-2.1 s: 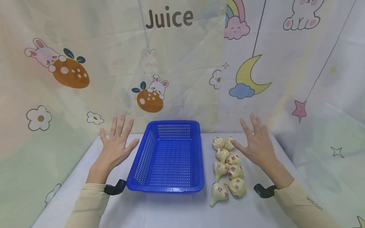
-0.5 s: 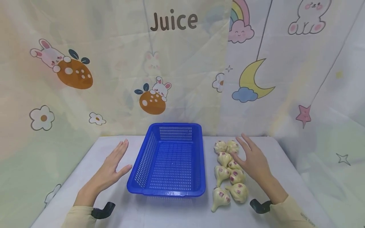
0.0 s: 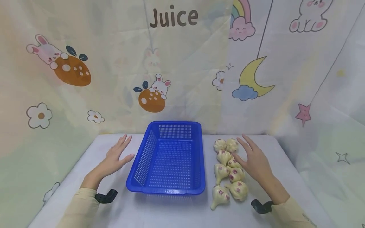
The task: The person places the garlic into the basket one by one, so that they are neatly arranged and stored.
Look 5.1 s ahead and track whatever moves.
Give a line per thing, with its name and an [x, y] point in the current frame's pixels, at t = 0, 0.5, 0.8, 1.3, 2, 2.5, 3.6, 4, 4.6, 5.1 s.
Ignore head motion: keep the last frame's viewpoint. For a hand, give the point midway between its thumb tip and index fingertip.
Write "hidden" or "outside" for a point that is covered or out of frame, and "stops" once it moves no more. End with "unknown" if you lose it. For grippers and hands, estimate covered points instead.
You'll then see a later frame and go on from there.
left hand: [133, 147] [139, 146] [142, 147] [147, 148] [149, 148] [148, 148] [146, 149] stops
right hand: [238, 148] [239, 144] [239, 144] [229, 162] [219, 192] [220, 196] [220, 196] [219, 196] [222, 195] [220, 190]

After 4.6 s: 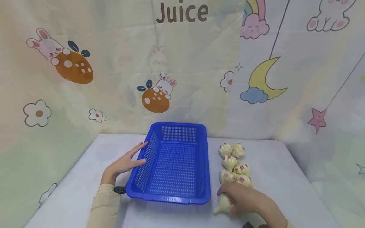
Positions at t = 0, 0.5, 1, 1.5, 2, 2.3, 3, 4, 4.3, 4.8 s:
white garlic bulb with purple marks: [225, 203] [224, 199] [226, 196] [226, 191] [226, 186] [226, 181] [226, 171] [220, 155] [213, 148] [200, 137]
right hand: [228, 205] [226, 200] [225, 198] [224, 192] [224, 187] [226, 180] [227, 170] [222, 155] [215, 147] [203, 135]

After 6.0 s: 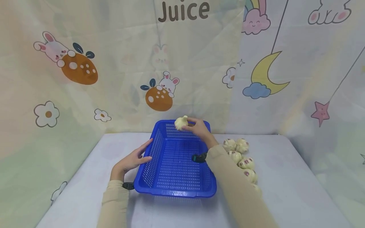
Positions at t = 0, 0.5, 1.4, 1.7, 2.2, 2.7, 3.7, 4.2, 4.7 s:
white garlic bulb with purple marks: [181, 124] [175, 127] [170, 138] stops
right hand: [185, 123] [177, 126] [173, 137] [172, 139] stops

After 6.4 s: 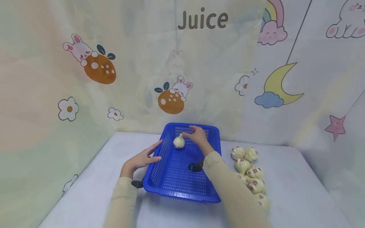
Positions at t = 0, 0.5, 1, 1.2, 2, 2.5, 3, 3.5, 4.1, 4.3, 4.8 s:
white garlic bulb with purple marks: [242, 179] [242, 179] [242, 179] [242, 179] [242, 179] [242, 179] [238, 181] [236, 177] [234, 173] stops
right hand: [187, 131] [191, 130] [200, 143] [207, 152] [231, 171] [240, 184] [238, 182] [236, 176] [235, 172] [236, 172] [239, 172]

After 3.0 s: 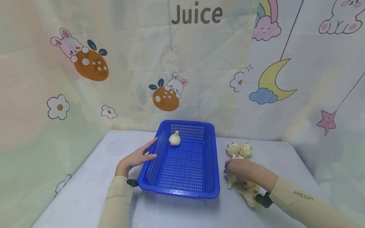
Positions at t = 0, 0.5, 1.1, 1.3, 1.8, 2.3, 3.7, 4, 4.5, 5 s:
white garlic bulb with purple marks: [233, 177] [231, 173] [229, 169] [229, 168] [231, 168] [231, 166] [227, 150] [226, 146] [223, 142] [219, 139]
right hand: [233, 177] [231, 172] [230, 168] [231, 168] [234, 168] [233, 166] [230, 148] [229, 144] [227, 140] [222, 137]

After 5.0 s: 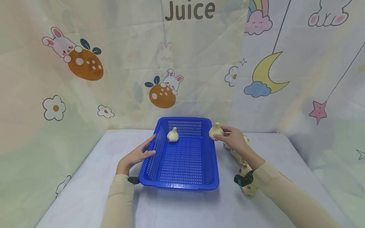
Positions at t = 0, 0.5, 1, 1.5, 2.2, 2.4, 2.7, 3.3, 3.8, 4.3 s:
white garlic bulb with purple marks: [216, 132] [209, 129] [202, 126] [195, 125] [189, 129] [188, 129] [188, 130] [187, 133] [185, 135] [185, 136]
right hand: [219, 131] [212, 128] [205, 125] [198, 124] [192, 128] [191, 128] [191, 129] [189, 133] stops

